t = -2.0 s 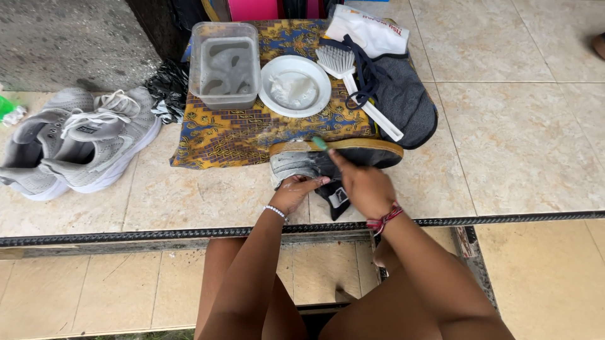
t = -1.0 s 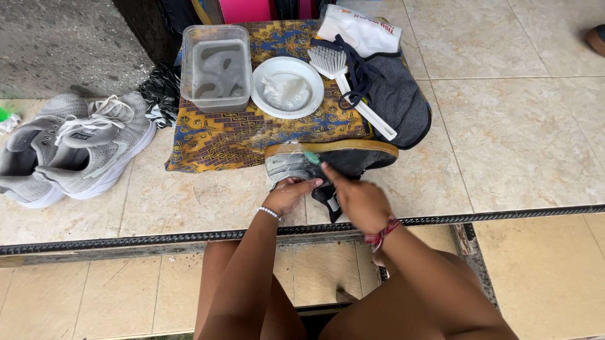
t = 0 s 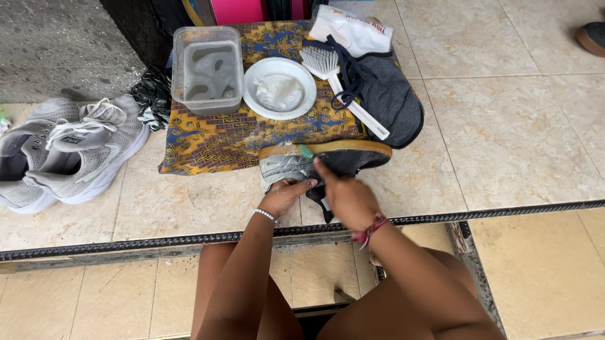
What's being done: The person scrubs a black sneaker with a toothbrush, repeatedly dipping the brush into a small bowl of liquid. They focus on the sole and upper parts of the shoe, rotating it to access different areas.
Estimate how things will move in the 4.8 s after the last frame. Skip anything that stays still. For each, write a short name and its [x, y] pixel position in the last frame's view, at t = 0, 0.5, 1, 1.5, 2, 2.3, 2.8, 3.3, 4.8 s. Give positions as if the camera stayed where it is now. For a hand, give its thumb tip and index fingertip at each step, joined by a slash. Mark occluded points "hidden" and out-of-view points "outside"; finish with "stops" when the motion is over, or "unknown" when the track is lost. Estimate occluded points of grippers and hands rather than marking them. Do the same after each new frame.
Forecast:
black sneaker with tan sole: [324, 163] [326, 163] [328, 162] [330, 161] [330, 164] [329, 165] [334, 161] [335, 161] [335, 155]
green toothbrush: [320, 166] [314, 166] [325, 154] [309, 167] [297, 178] [296, 176] [301, 154] [292, 175] [294, 172]
left hand: [312, 184]/[306, 188] [310, 174]/[308, 191] [317, 174]/[308, 193] [318, 170]/[310, 186] [317, 177]/[310, 194] [316, 184]/[309, 191] [317, 187]/[311, 192] [320, 177]/[314, 189] [320, 171]/[312, 183]
right hand: [333, 187]/[317, 162] [324, 186]/[307, 171] [332, 173]/[316, 157] [322, 179]/[305, 165] [310, 191]/[301, 186] [311, 187]/[291, 171] [309, 172]/[297, 161] [303, 178]/[298, 172] [306, 176]/[291, 171]

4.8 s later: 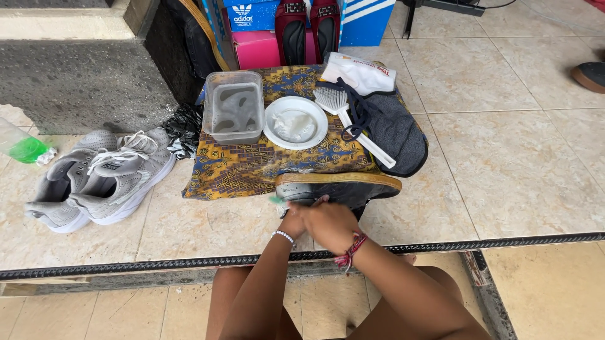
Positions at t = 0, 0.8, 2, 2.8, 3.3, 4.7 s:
green toothbrush: [296, 208] [307, 193] [326, 183] [305, 208] [298, 184] [314, 185]
left hand: [323, 205]/[316, 217] [322, 213]/[317, 220] [324, 202]/[319, 217] [317, 202]/[314, 220] [314, 214]/[312, 220] [322, 207]/[316, 222]
right hand: [307, 212]/[294, 207] [314, 205]/[306, 198] [332, 196]/[317, 182] [318, 217]/[304, 206] [299, 196]/[303, 201] [321, 200]/[309, 190]

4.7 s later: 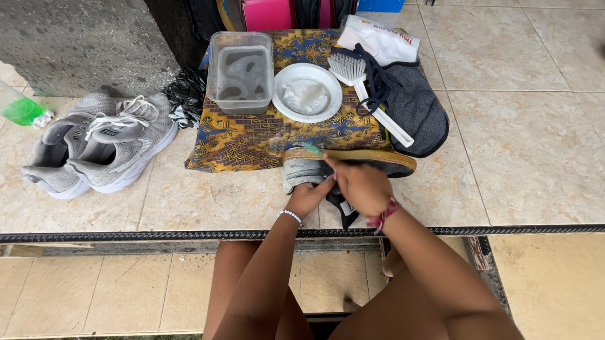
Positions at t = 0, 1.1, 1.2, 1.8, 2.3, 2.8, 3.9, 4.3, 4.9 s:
green toothbrush: [330, 161] [326, 187] [343, 166] [330, 178] [347, 169] [342, 175] [333, 184] [337, 177] [362, 160]
left hand: [335, 184]/[327, 199] [334, 183]/[324, 196] [336, 185]/[326, 193] [334, 184]/[327, 192] [326, 170]/[328, 183] [292, 157]/[329, 170] [293, 158]/[325, 167] [296, 157]/[330, 165] [316, 161]/[326, 180]
right hand: [338, 176]/[324, 165] [344, 199]/[324, 178] [352, 187]/[334, 167] [343, 195]/[327, 173] [357, 184]/[342, 164] [357, 195]/[337, 174] [349, 198]/[333, 177] [353, 193]/[333, 170] [367, 181]/[355, 151]

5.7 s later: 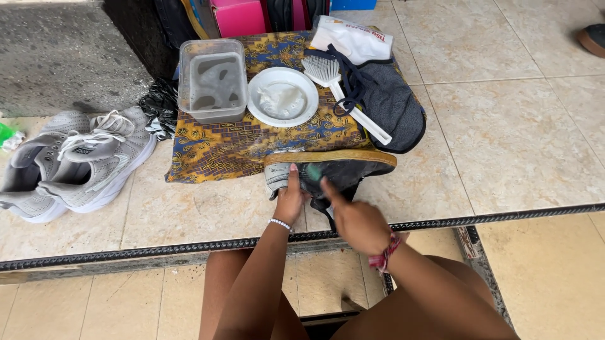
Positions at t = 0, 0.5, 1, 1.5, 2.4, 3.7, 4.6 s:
green toothbrush: [328, 188] [320, 150] [248, 89] [252, 100] [353, 163] [331, 173] [341, 178]
right hand: [337, 209]/[322, 180] [332, 166]/[320, 149] [263, 98]/[255, 91] [275, 102]/[269, 114] [348, 171]/[358, 176] [338, 196]/[324, 162] [345, 201]/[329, 173]

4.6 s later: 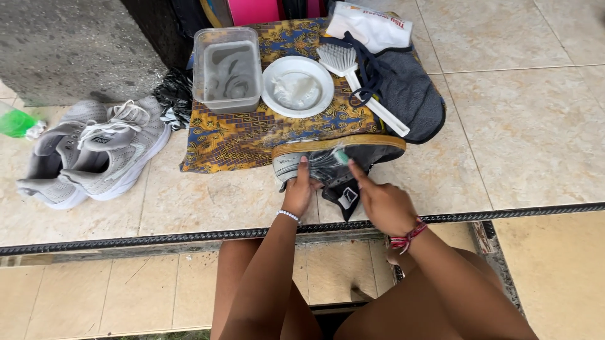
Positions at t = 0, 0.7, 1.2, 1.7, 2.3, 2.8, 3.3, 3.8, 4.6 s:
black sneaker with tan sole: [336, 162] [332, 162] [328, 163] [321, 162] [324, 162] [329, 166] [323, 167] [322, 164] [310, 167]
green toothbrush: [355, 171] [372, 157] [331, 193] [367, 157] [343, 167] [345, 159] [334, 166] [371, 148] [330, 181]
left hand: [304, 162]/[316, 177] [301, 160]/[311, 177] [305, 149]/[304, 155] [302, 148]/[315, 159] [312, 160]/[309, 169] [332, 187]/[328, 179] [325, 179]/[328, 172] [321, 170]/[320, 166] [313, 150]/[322, 158]
right hand: [360, 195]/[343, 166] [368, 184]/[357, 151] [343, 206]/[328, 179] [366, 181]/[351, 153] [349, 184]/[333, 161] [350, 175]/[337, 149] [337, 183]/[329, 173] [368, 172]/[354, 142] [345, 192]/[325, 166]

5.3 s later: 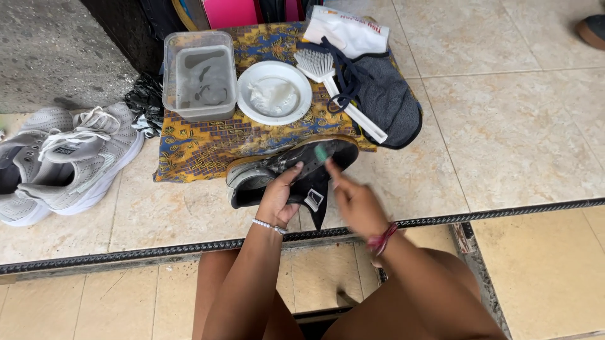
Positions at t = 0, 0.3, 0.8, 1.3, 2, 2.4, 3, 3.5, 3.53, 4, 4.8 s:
black sneaker with tan sole: [294, 174] [300, 186] [302, 182] [305, 186] [302, 193] stops
green toothbrush: [334, 170] [354, 165] [328, 178] [327, 179] [363, 179] [334, 172] [329, 172] [332, 169] [332, 169] [322, 180] [357, 164]
left hand: [303, 169]/[304, 168] [294, 153]/[306, 163] [310, 157]/[309, 165] [309, 179]/[307, 174] [295, 167]/[304, 173] [294, 168]/[302, 173] [292, 169]/[300, 173] [294, 169]/[301, 175] [295, 168]/[302, 173] [295, 168]/[309, 179] [313, 178]/[314, 178]
right hand: [342, 189]/[326, 161] [355, 175]/[342, 154] [341, 192]/[328, 169] [336, 190]/[321, 177] [370, 180]/[362, 179] [335, 163]/[343, 168] [335, 154]/[349, 160] [334, 153]/[347, 160] [335, 153]/[347, 160] [331, 157]/[345, 163] [361, 155]/[372, 161]

